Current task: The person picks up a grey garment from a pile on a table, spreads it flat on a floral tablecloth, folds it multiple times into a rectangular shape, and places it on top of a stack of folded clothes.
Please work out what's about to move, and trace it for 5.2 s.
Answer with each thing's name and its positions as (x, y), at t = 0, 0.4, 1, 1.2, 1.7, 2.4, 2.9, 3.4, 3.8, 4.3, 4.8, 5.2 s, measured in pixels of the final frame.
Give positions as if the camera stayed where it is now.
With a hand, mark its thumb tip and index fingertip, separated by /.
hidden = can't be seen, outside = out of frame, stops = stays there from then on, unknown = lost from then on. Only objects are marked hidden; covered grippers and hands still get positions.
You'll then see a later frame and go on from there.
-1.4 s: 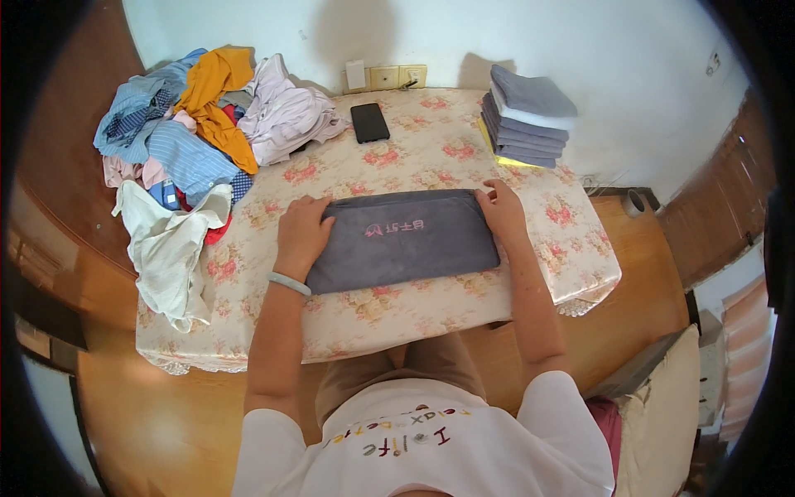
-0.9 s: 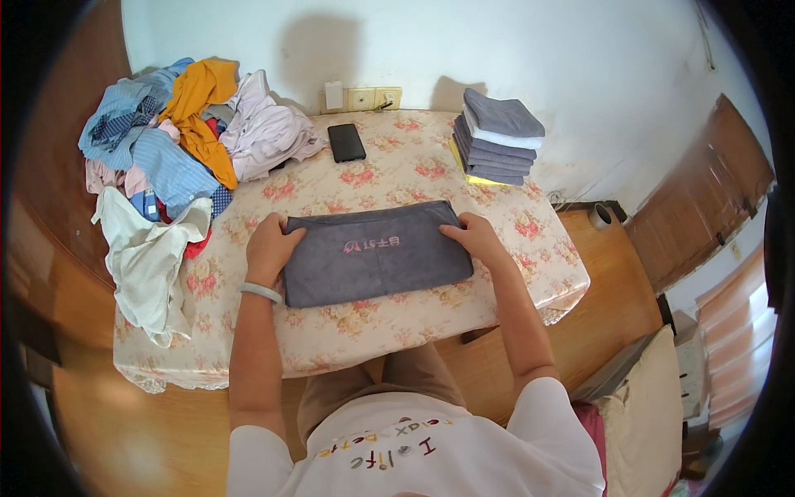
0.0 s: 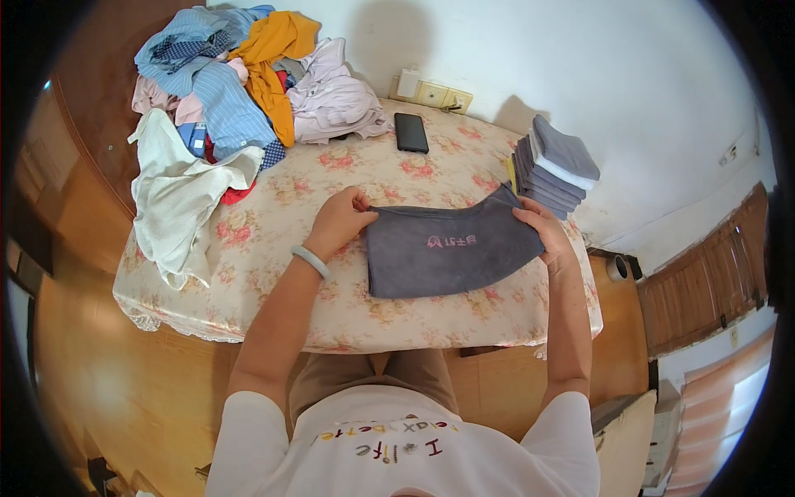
grey towel with pink logo: (452, 248) (409, 250) (406, 250) (409, 248) (406, 249) (417, 249) (414, 246) (413, 248) (423, 249) (441, 239) (574, 114) (566, 143)
left hand: (373, 214)/(367, 208) (366, 194)/(365, 200) (373, 211)/(366, 197) (377, 205)/(371, 197) (372, 208)/(368, 203) (392, 213)/(387, 205) (417, 291)/(405, 281) (412, 296)/(396, 218) (419, 278)/(411, 216) (413, 262)/(404, 218) (396, 255)/(384, 222) (394, 257)/(386, 220)
right hand: (517, 208)/(509, 201) (387, 234)/(390, 211) (413, 236)/(420, 206) (419, 233)/(427, 204) (450, 294)/(447, 271) (468, 270)/(470, 261) (441, 223)/(442, 201) (428, 256)/(437, 221) (440, 238)/(451, 235) (442, 217)/(442, 220) (576, 126)/(571, 129) (571, 149)/(567, 152)

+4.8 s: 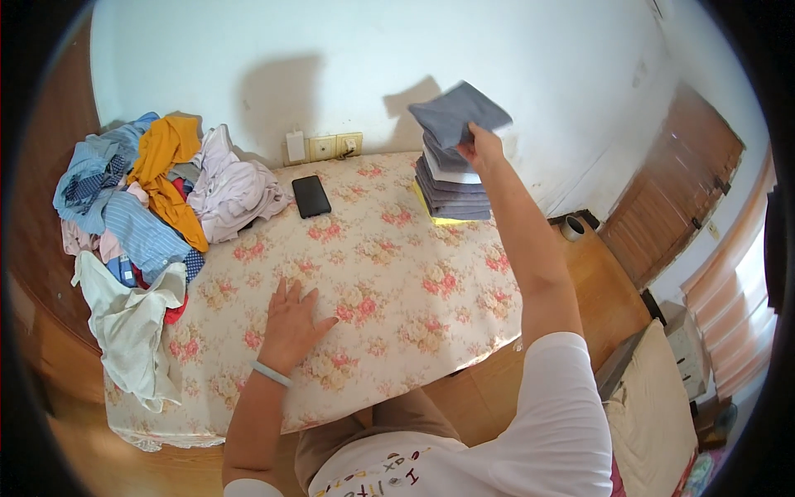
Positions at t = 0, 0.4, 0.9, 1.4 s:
grey towel with pink logo: (458, 114) (463, 144) stops
left hand: (332, 321)/(311, 293) (330, 324)/(311, 291) (338, 316)/(319, 287) (286, 284)/(264, 265)
right hand: (468, 123)/(464, 127) (472, 147)/(471, 150) (443, 183)/(439, 184) (397, 247)/(392, 242)

